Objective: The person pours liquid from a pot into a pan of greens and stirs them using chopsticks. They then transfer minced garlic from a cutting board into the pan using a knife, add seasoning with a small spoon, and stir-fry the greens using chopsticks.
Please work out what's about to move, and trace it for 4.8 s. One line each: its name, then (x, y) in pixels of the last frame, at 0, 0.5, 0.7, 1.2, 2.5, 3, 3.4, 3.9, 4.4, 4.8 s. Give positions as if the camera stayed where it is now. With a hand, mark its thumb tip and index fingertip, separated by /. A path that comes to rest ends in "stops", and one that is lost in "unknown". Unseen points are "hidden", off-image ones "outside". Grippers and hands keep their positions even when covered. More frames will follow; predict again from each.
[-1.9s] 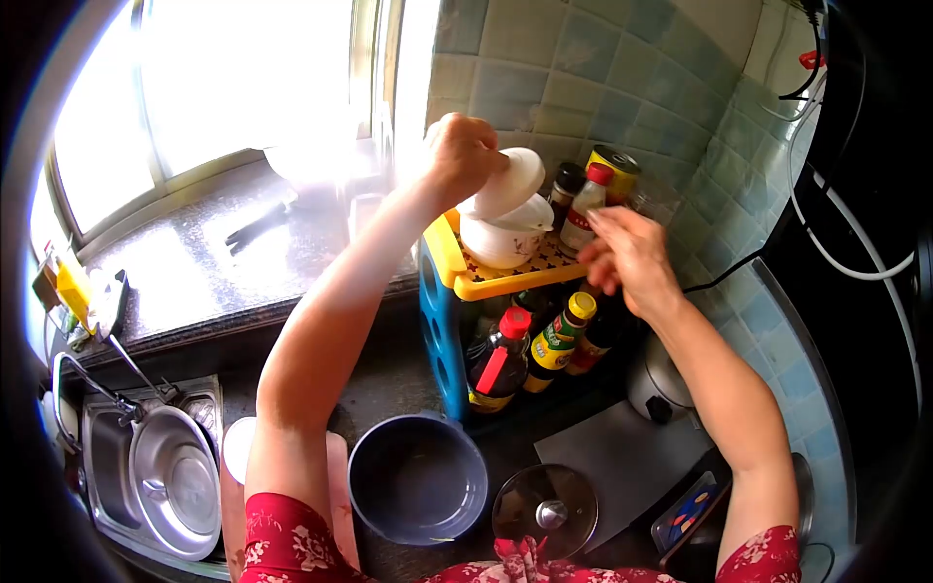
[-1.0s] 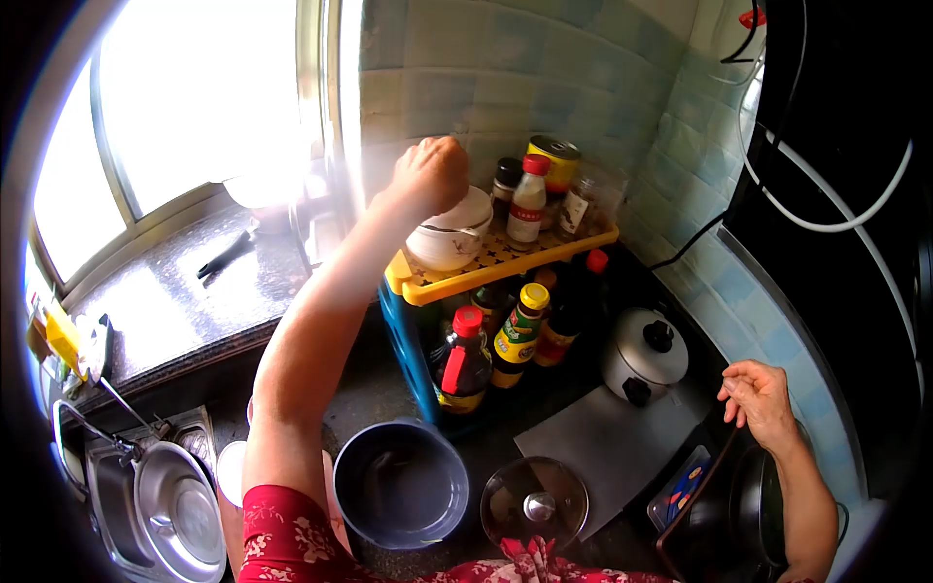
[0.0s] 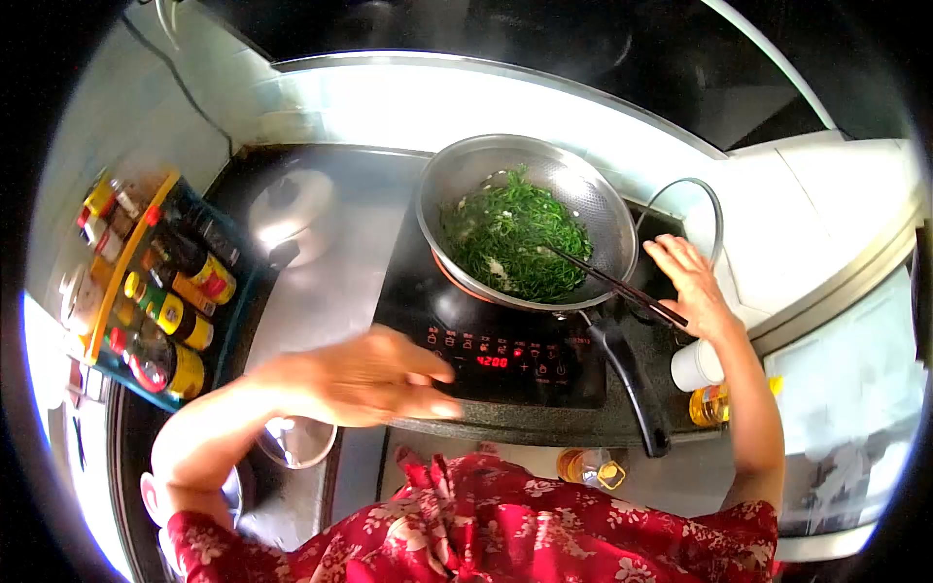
pair of dark chopsticks: (618, 286) (637, 263) (643, 244) (608, 215) (601, 191) (594, 215) (611, 197) (614, 175) (564, 198) (587, 171)
left hand: (450, 421)/(451, 379) (658, 374)/(658, 358) (665, 368)/(650, 362) (540, 389)/(534, 373) (507, 395)/(509, 353) (507, 398)/(513, 356) (511, 398)/(515, 354) (510, 397)/(515, 360) (509, 402)/(511, 354) (508, 407)/(507, 350)
right hand: (658, 306)/(651, 244) (640, 272)/(635, 258) (651, 240)/(647, 237) (611, 208)/(606, 208) (600, 181)/(596, 180) (599, 202)/(593, 203) (609, 190)/(603, 192) (616, 162)/(612, 163) (556, 183)/(549, 189) (585, 156)/(583, 160)

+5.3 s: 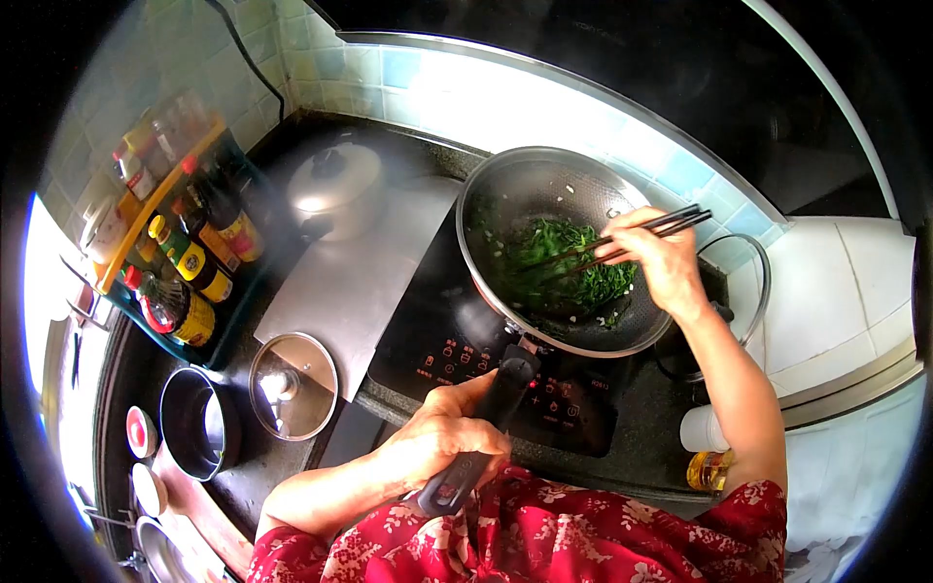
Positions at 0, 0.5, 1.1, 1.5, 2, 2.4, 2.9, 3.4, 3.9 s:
steel wok with black handle: (564, 252) (574, 255) (576, 258) (582, 256) (586, 255) (580, 253) stops
pair of dark chopsticks: (620, 240) (609, 185) (637, 207) (678, 216) (658, 232) (661, 238) (671, 237) (692, 227) (613, 164)
chopped leafy greens: (564, 267) (573, 266) (584, 271) (582, 268) (551, 259) (569, 260) (555, 255) (567, 264) (540, 251)
right hand: (621, 224)/(615, 232) (578, 174)/(573, 176) (620, 196)/(615, 202) (695, 204)/(688, 205) (649, 217)/(638, 216) (646, 239)/(641, 239) (664, 231)/(659, 235) (690, 206)/(685, 210) (610, 153)/(605, 153)

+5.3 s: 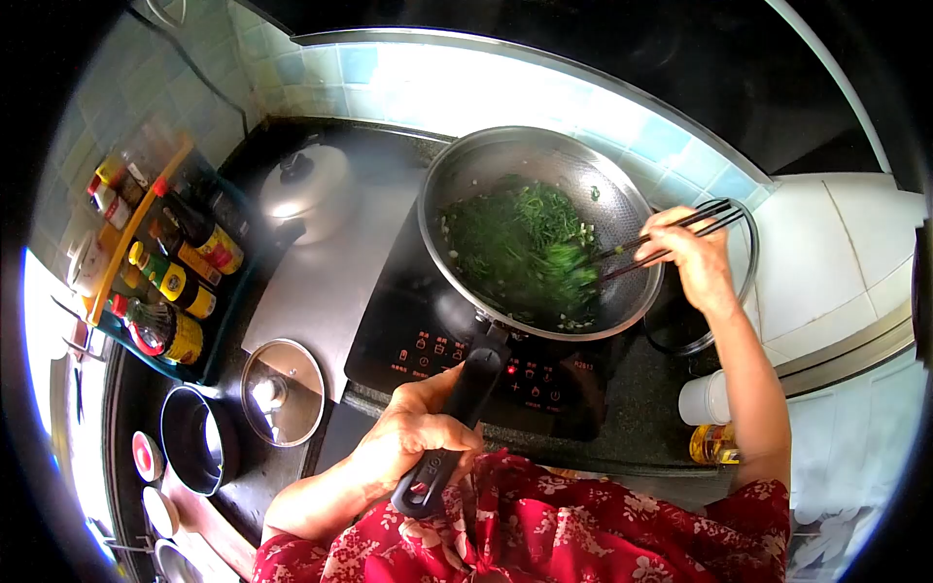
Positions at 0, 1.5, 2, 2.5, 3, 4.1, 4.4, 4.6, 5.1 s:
pair of dark chopsticks: (663, 240) (570, 178) (561, 197) (610, 206) (670, 218) (628, 211) (677, 225) (669, 206) (678, 209)
right hand: (660, 231)/(654, 228) (550, 165)/(540, 168) (560, 187)/(550, 182) (606, 194)/(596, 196) (664, 199)/(659, 203) (616, 201)/(608, 203) (671, 208)/(668, 211) (665, 190)/(660, 193) (673, 191)/(667, 196)

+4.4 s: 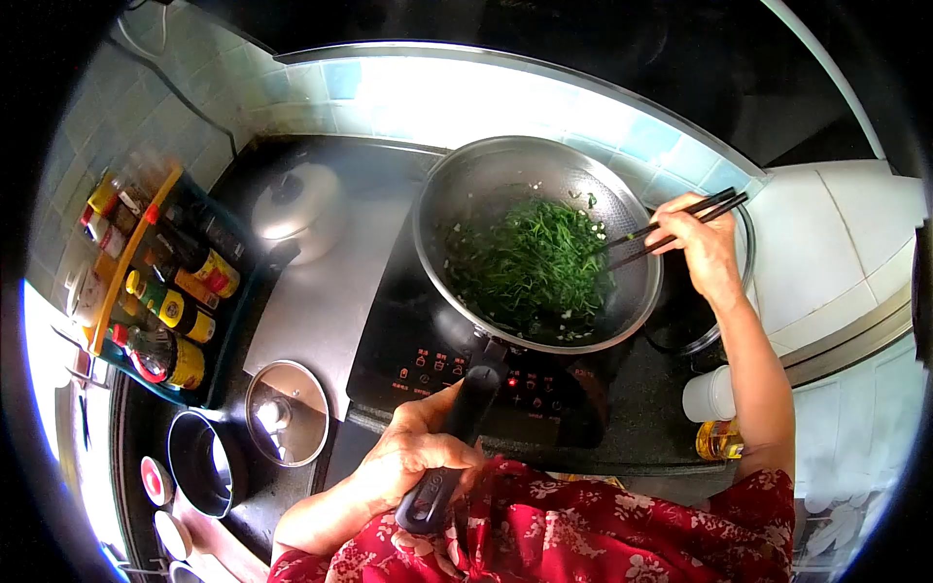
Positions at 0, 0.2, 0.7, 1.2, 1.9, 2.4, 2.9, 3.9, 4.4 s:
pair of dark chopsticks: (671, 229) (662, 209) (671, 212) (589, 196) (562, 169) (653, 202) (622, 193) (640, 205) (651, 174)
right hand: (664, 213)/(660, 215) (657, 194)/(652, 196) (665, 194)/(659, 199) (579, 182)/(572, 184) (522, 172)/(512, 187) (657, 187)/(651, 190) (601, 185)/(597, 187) (625, 196)/(621, 198) (648, 165)/(644, 166)

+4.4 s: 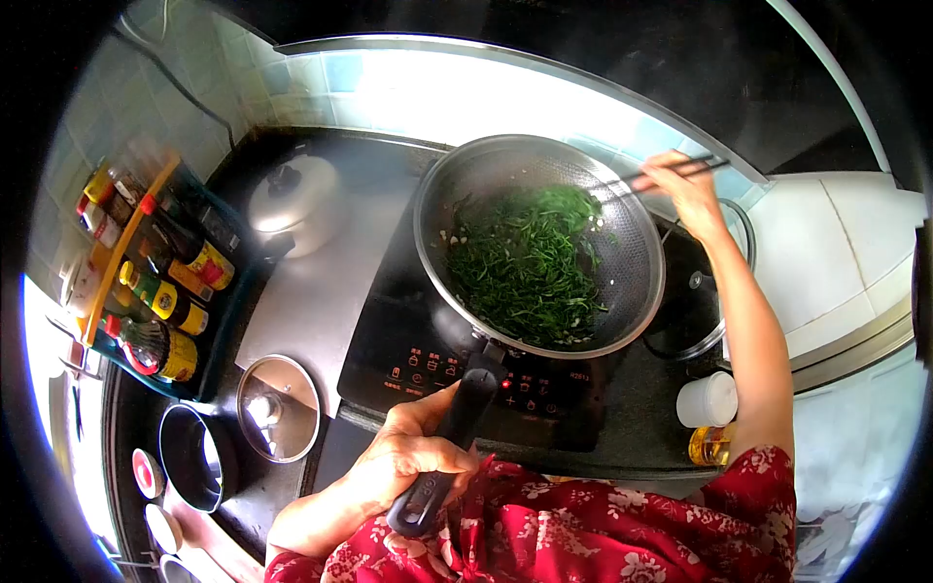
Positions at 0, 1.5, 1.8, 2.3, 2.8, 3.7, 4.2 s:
pair of dark chopsticks: (653, 176) (668, 236) (678, 246) (687, 247) (625, 156) (664, 227) (614, 217)
chopped leafy greens: (525, 262) (531, 269) (530, 258) (540, 263) (529, 255) (544, 272) (542, 275)
right hand: (651, 167)/(647, 168) (659, 224)/(651, 228) (671, 231)/(664, 233) (685, 229)/(680, 236) (614, 142)/(613, 151) (648, 212)/(643, 219) (603, 211)/(596, 213)

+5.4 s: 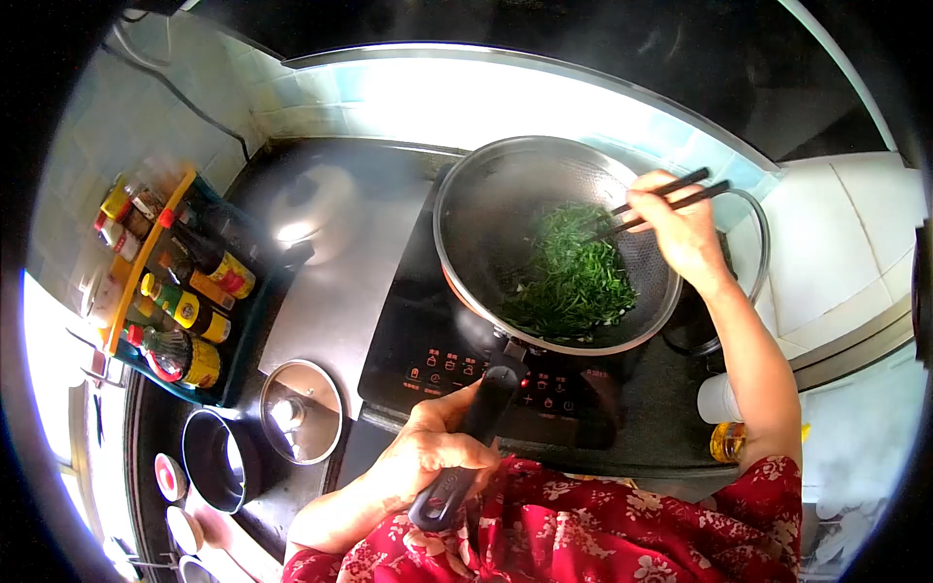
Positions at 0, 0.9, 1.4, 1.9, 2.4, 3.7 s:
pair of dark chopsticks: (657, 204) (692, 219) (598, 190) (641, 213) (643, 240) (687, 213)
chopped leafy greens: (570, 271) (553, 263) (562, 274) (566, 266) stops
right hand: (633, 198)/(626, 199) (679, 203)/(673, 208) (577, 166)/(573, 178) (631, 196)/(622, 201) (634, 224)/(628, 228) (690, 189)/(682, 197)

